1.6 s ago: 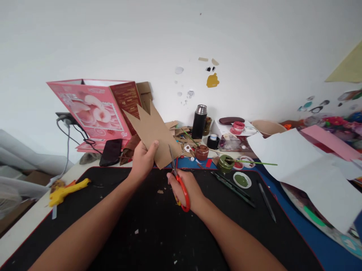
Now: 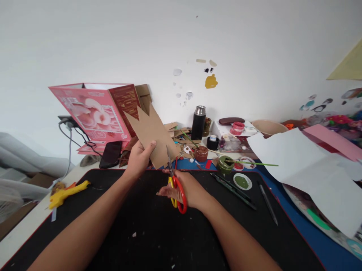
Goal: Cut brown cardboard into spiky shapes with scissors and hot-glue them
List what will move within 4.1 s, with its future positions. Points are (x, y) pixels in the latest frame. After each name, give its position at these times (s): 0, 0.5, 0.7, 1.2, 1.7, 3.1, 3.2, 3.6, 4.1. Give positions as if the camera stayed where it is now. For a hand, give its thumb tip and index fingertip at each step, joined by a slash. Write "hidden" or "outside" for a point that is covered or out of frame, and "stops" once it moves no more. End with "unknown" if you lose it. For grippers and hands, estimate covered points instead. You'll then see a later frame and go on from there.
right hand: (153, 195)/(160, 173) (152, 192)/(160, 172) (151, 196)/(160, 172) (155, 187)/(160, 174) (161, 174)/(162, 177) (162, 173)/(169, 183) stops

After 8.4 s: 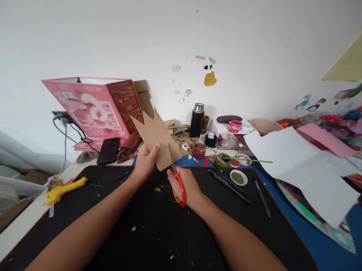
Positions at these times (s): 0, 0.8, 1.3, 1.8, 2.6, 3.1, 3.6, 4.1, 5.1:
right hand: (168, 171)/(171, 179) (158, 175)/(164, 178) (157, 174)/(163, 178) (162, 171)/(169, 181) (165, 172)/(168, 181) stops

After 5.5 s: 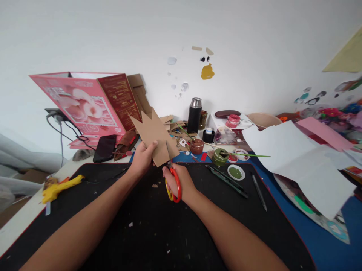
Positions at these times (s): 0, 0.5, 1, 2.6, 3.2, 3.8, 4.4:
spiky brown cardboard piece: (156, 138) (152, 135) (151, 135) (168, 139) (120, 105) (136, 114) (143, 120)
red and yellow scissors: (171, 171) (169, 168) (168, 167) (181, 160) (163, 174) stops
left hand: (160, 141)/(156, 144) (154, 138)/(151, 138) (152, 137)/(150, 137) unknown
right hand: (162, 168)/(165, 177) (158, 167)/(161, 174) (155, 167)/(158, 172) (167, 156)/(173, 162) (150, 180)/(151, 170) (151, 178)/(152, 171) (149, 180)/(152, 171)

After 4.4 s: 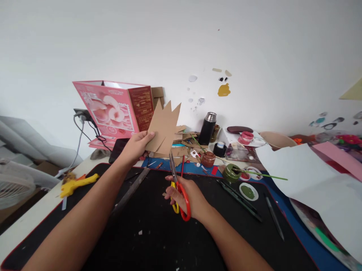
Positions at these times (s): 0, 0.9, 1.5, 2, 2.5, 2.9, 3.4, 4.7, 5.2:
left hand: (158, 132)/(152, 142) (164, 136)/(158, 144) (161, 132)/(156, 141) (159, 131)/(155, 140) (160, 132)/(156, 141) stops
right hand: (163, 187)/(164, 179) (163, 184)/(165, 179) (168, 181)/(166, 177) (171, 178)/(168, 177) (170, 180)/(168, 177) stops

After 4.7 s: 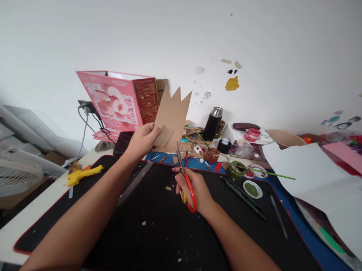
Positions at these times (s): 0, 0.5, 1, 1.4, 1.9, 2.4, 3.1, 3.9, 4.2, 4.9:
right hand: (174, 174)/(171, 172) (173, 175)/(171, 172) (174, 173)/(175, 176) (174, 173)/(175, 176) (175, 172)/(176, 176) (175, 172)/(177, 177) (177, 172)/(178, 180) (166, 183)/(172, 175) (167, 180)/(173, 177) (175, 173)/(181, 183)

